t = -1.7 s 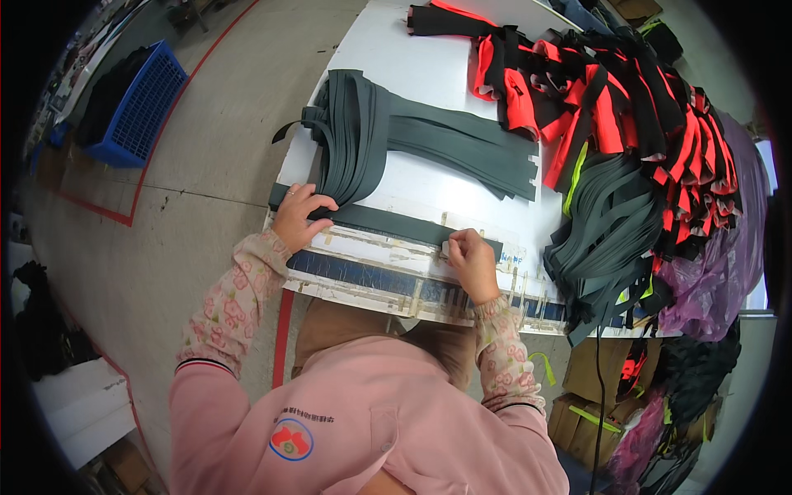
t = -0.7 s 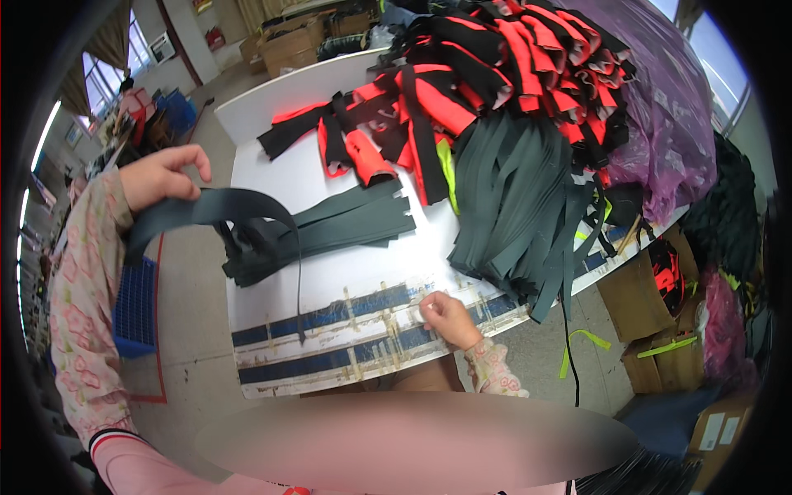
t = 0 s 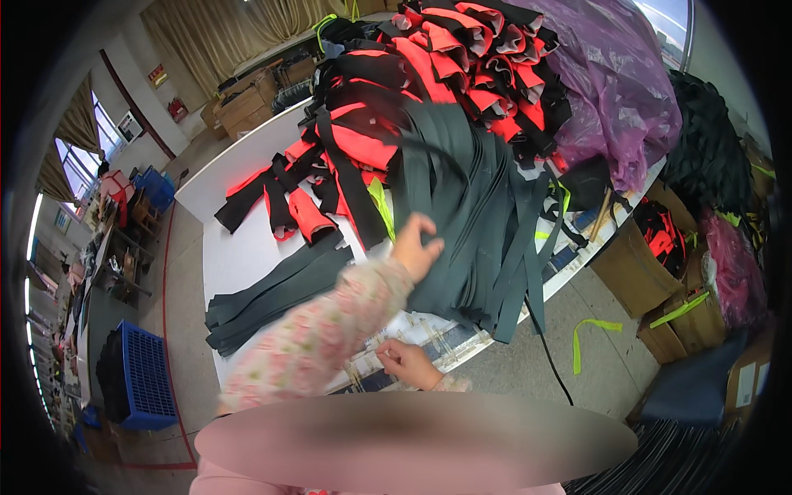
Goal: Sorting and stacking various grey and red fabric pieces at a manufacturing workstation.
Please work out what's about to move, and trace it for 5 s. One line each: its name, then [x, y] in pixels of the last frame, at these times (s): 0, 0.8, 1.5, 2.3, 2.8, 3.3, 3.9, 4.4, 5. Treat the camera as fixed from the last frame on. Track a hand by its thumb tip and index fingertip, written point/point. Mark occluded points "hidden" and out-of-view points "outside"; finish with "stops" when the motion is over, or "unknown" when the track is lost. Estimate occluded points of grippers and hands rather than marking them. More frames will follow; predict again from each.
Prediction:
bundle of grey fabric strips: [455, 204] [406, 238] stops
bundle of grey fabric strips: [282, 301] [286, 303] [283, 309] [296, 353] [301, 363] [293, 356] [293, 354] stops
left hand: [434, 237]/[422, 225] [273, 326]/[263, 300] [278, 329]/[271, 306] [281, 373]/[275, 352] [265, 387]/[254, 367] [258, 385]/[240, 361] [258, 386]/[243, 369] [260, 379]/[247, 363] [259, 381]/[250, 368]
right hand: [379, 359]/[380, 356] [390, 337]/[392, 321] [307, 313]/[289, 292] [340, 339]/[328, 325] [361, 339]/[352, 321] [366, 327]/[360, 308] [385, 324]/[374, 302] [376, 321]/[365, 304] [381, 318]/[373, 299]

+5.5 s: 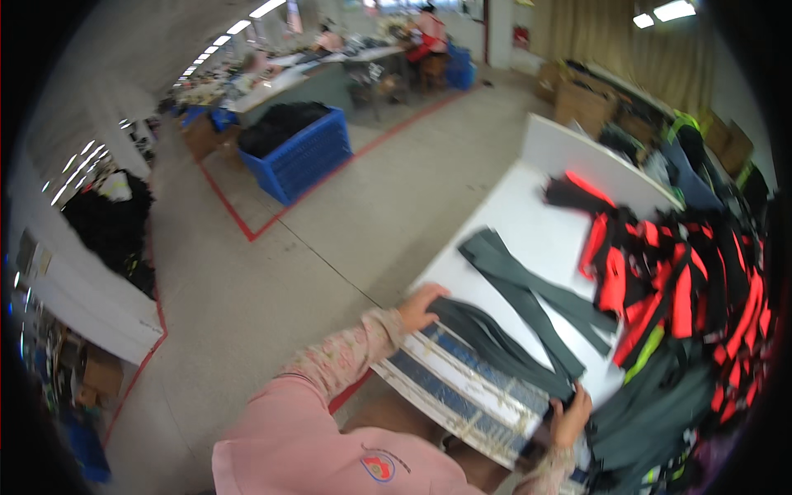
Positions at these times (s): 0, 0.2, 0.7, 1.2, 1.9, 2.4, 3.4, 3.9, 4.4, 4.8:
bundle of grey fabric strips: [495, 344] [491, 338] [495, 333] [491, 340] [481, 320] [484, 305] [491, 337] [489, 341] [496, 340] [500, 341]
left hand: [437, 320]/[450, 295] [436, 319]/[451, 288] [420, 311]/[436, 289] [435, 317]/[449, 303] [428, 279]/[443, 256] [477, 282]/[521, 256] [539, 306]/[540, 299] [534, 310]/[545, 279] [541, 329]/[558, 285] [555, 328]/[569, 292]
right hand: [556, 405]/[578, 384] [551, 393]/[566, 376] [548, 389]/[566, 372] [491, 369]/[517, 330] [475, 332]/[491, 314] [485, 308]/[478, 283] [514, 296]/[573, 202] [518, 306]/[528, 236] [547, 278]/[565, 268] [500, 323]/[583, 231]

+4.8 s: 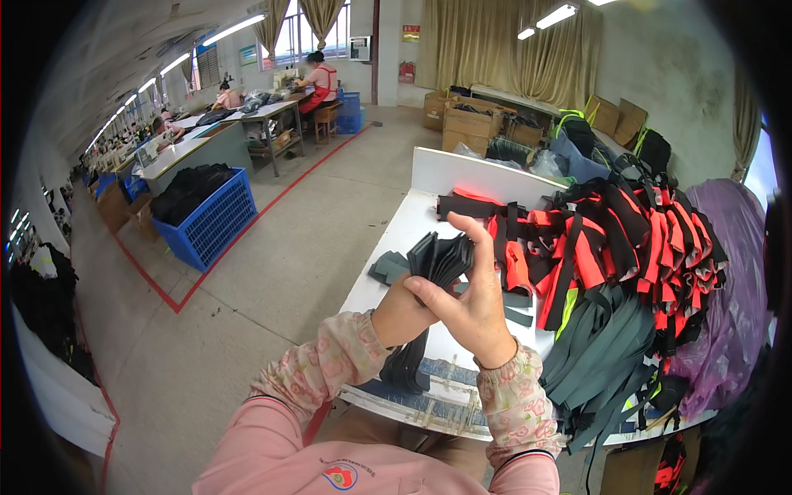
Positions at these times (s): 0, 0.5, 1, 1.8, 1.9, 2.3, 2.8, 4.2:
bundle of grey fabric strips: [418, 316] [423, 329] [419, 330] [422, 340] [422, 340] [423, 343] [426, 343] [426, 352]
left hand: [459, 298]/[462, 270] [437, 291]/[457, 284] [422, 283]/[452, 288] [417, 311]/[469, 323] [405, 291]/[462, 321] [425, 306]/[471, 320] [413, 295]/[473, 312] [440, 303]/[477, 317]
right hand: [410, 294]/[454, 219] [433, 276]/[455, 240] [437, 303]/[466, 228] [464, 308]/[483, 283] [467, 308]/[486, 285] [466, 315]/[464, 267] [472, 321]/[480, 288] [473, 336]/[467, 275]

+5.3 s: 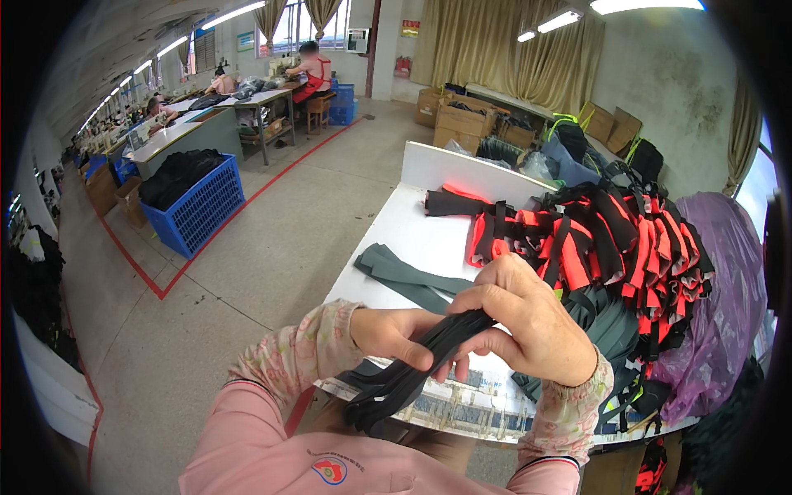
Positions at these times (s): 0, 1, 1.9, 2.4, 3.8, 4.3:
left hand: [431, 367]/[471, 362] [453, 395]/[480, 371] [453, 382]/[481, 351] [455, 374]/[480, 336] [449, 385]/[478, 354] [449, 380]/[471, 350]
right hand: [467, 349]/[462, 306] [464, 377]/[441, 320] [501, 371]/[509, 226] [464, 375]/[454, 290] [466, 389]/[441, 313] [475, 378]/[469, 330]

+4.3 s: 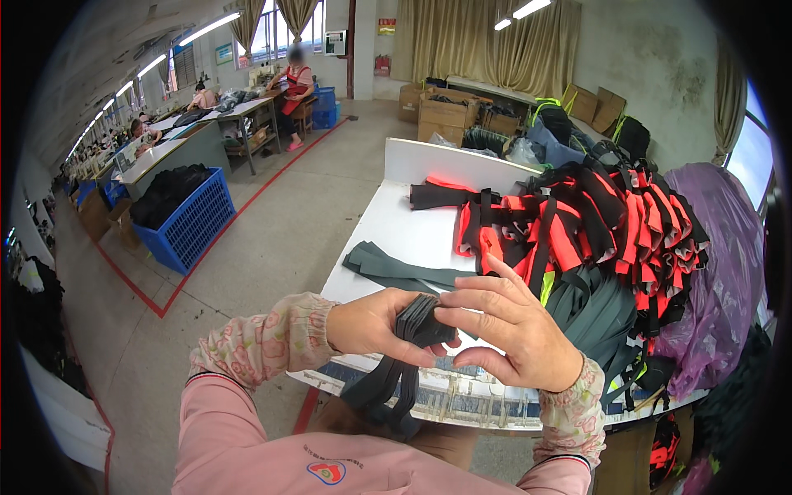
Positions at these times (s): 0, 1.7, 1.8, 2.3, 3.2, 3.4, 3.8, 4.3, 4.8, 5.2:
bundle of grey fabric strips: [403, 361] [416, 371] [416, 374] [410, 356] [393, 353] [390, 368] [388, 374] [399, 356] [394, 348] [391, 348]
left hand: [432, 369]/[454, 337] [431, 395]/[460, 361] [433, 400]/[458, 364] [438, 343]/[434, 319] [314, 342]/[322, 323] [313, 357]/[320, 344] [312, 353]/[319, 344] [309, 338]/[316, 322] [323, 326]/[318, 314] [322, 328]/[315, 317]
right hand: [457, 365]/[444, 317] [459, 369]/[444, 332] [453, 370]/[439, 331] [431, 375]/[410, 292] [459, 378]/[460, 362] [460, 390]/[461, 371] [464, 398]/[465, 382] [486, 378]/[490, 366] [477, 363]/[481, 362] [475, 360]/[479, 359]

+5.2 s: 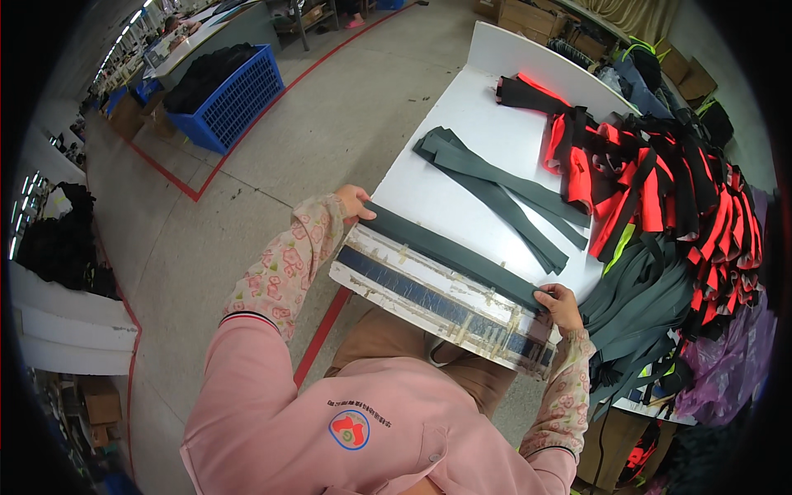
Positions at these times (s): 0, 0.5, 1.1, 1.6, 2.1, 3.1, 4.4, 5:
left hand: [376, 219]/[369, 205] [370, 217]/[360, 200] [356, 213]/[347, 195] [364, 191]/[361, 201] [368, 187]/[367, 198] [392, 239]/[400, 234] [408, 246]/[410, 242] [407, 246]/[406, 242]
right hand: [537, 293]/[540, 291] [536, 292]/[539, 291] [543, 288]/[542, 287] [541, 296]/[541, 291] [540, 298]/[542, 293] [562, 331]/[564, 323] [429, 243]/[431, 232] [423, 246]/[429, 236]

